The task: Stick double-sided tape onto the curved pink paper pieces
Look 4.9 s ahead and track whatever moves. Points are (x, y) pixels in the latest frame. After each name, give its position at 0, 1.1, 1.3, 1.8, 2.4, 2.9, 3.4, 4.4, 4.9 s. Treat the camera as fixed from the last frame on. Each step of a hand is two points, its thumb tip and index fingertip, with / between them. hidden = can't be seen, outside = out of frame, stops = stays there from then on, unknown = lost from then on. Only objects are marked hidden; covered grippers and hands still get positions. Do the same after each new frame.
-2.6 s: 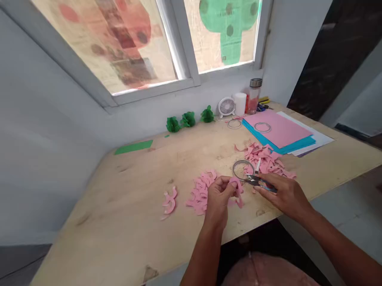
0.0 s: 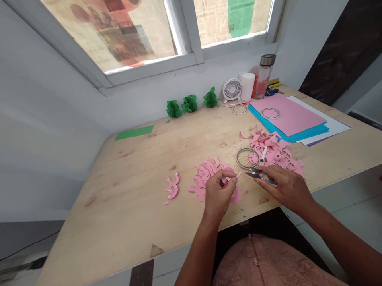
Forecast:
blue-handled thread snips: (262, 176) (272, 169) stops
curved pink paper piece: (236, 189) (241, 195) (241, 196) (242, 196) (242, 193) (242, 193) (242, 192) (245, 193) (245, 193)
small white piece of double-sided tape: (238, 175) (244, 179) (244, 181) (245, 181) (249, 173) (245, 172) (249, 167) (244, 162) (244, 162)
left hand: (236, 178)/(237, 179) (244, 182)/(242, 185) (244, 183)/(242, 186) (246, 184)/(244, 186) (243, 184)/(242, 184) (244, 184)/(244, 185) (240, 184)/(240, 176) (243, 178)/(242, 180) (242, 179)/(244, 182)
right hand: (258, 178)/(257, 171) (253, 177)/(246, 178) (250, 180)/(245, 183) (249, 182)/(247, 186) (252, 178)/(249, 178) (251, 181)/(247, 175) (251, 179)/(249, 170) (243, 176)/(243, 165) (243, 176)/(244, 165)

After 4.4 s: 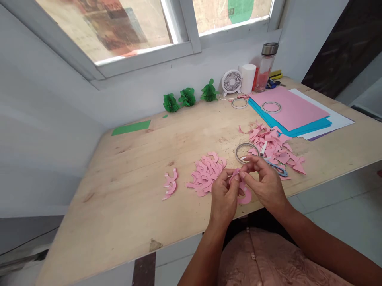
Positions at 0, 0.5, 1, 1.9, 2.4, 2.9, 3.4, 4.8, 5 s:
curved pink paper piece: (244, 188) (244, 188) (243, 187) (241, 190) (240, 189) (238, 184) (236, 184) (167, 184) (167, 184)
small white piece of double-sided tape: (244, 158) (244, 157) (244, 157) (241, 158) (241, 160) (242, 158) (239, 159) (233, 168) (229, 174)
left hand: (242, 174)/(241, 175) (241, 175)/(243, 178) (238, 175)/(242, 177) (237, 175)/(242, 176) (236, 175)/(240, 178) (233, 172)/(239, 173) (241, 177)/(237, 179) (193, 180)/(197, 179) (214, 182)/(218, 181)
right hand: (242, 172)/(243, 161) (242, 172)/(243, 160) (243, 172)/(243, 161) (242, 171)/(241, 161) (243, 173)/(241, 162) (242, 172)/(242, 161) (239, 172)/(240, 162) (235, 176)/(233, 170) (232, 182)/(230, 177)

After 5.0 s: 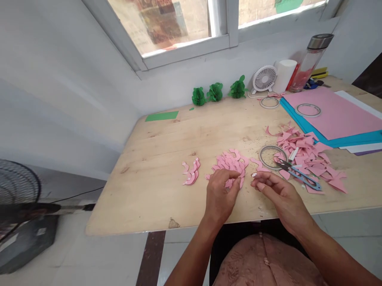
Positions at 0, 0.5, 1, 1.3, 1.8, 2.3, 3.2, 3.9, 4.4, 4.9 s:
small white piece of double-sided tape: (254, 175) (251, 179) (250, 179) (249, 180) (249, 186) (251, 188) (250, 189) (252, 190) (253, 191) (254, 188)
left hand: (237, 180)/(241, 179) (246, 184)/(250, 185) (245, 183)/(248, 187) (242, 186)/(247, 189) (248, 188)/(248, 193) (249, 189)/(250, 196) (250, 191)/(250, 195) (245, 189)/(250, 192) (255, 192)/(254, 198) (255, 190)/(254, 196)
right hand: (257, 183)/(254, 177) (253, 186)/(250, 181) (253, 187)/(249, 182) (252, 187)/(248, 184) (255, 185)/(249, 177) (256, 186)/(250, 174) (261, 182)/(256, 172) (257, 184)/(253, 186) (253, 185)/(257, 194) (255, 184)/(255, 193)

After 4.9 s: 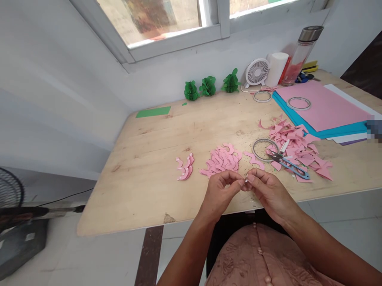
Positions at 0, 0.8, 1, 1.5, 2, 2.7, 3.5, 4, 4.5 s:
curved pink paper piece: hidden hidden (217, 170) (217, 171) (245, 190) (257, 192) stops
small white piece of double-sided tape: (247, 180) (253, 177) (255, 177) (254, 177) (245, 174) (246, 174) (249, 172) stops
left hand: (248, 181)/(246, 186) (213, 170)/(215, 169) (219, 169)/(219, 168) (216, 170)/(214, 172) (247, 186)/(242, 184) (257, 187)/(255, 190) (253, 176)/(252, 179) (254, 178)/(254, 179) (252, 177)/(256, 181)
right hand: (247, 175)/(248, 184) (254, 172)/(256, 180) (256, 173)/(258, 181) (255, 172)/(257, 181) (246, 170)/(248, 175) (249, 170)/(252, 176) (253, 170)/(254, 173) stops

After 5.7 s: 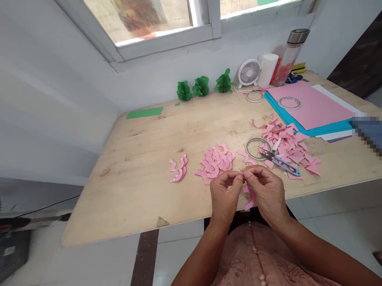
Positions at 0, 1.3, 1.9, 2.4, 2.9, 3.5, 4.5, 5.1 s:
curved pink paper piece: (249, 192) (249, 191) (240, 188) (243, 191) (242, 193) (240, 192) (240, 190) (241, 184)
left hand: (242, 176)/(245, 180) (246, 178)/(250, 182) (240, 177)/(227, 166) (245, 179)/(247, 175) (249, 179)/(249, 180) (244, 177)/(247, 180) (242, 179)/(247, 181) (241, 181)/(240, 169)

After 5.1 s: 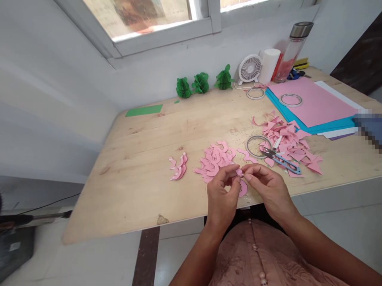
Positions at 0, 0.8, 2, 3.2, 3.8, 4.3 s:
curved pink paper piece: (241, 182) (243, 173) (244, 171) (244, 171) (244, 172) (241, 170)
left hand: (241, 179)/(240, 167) (243, 175)/(244, 178) (244, 174)/(243, 177) (245, 178)/(245, 180) (246, 178)/(244, 180) (245, 175)/(242, 178)

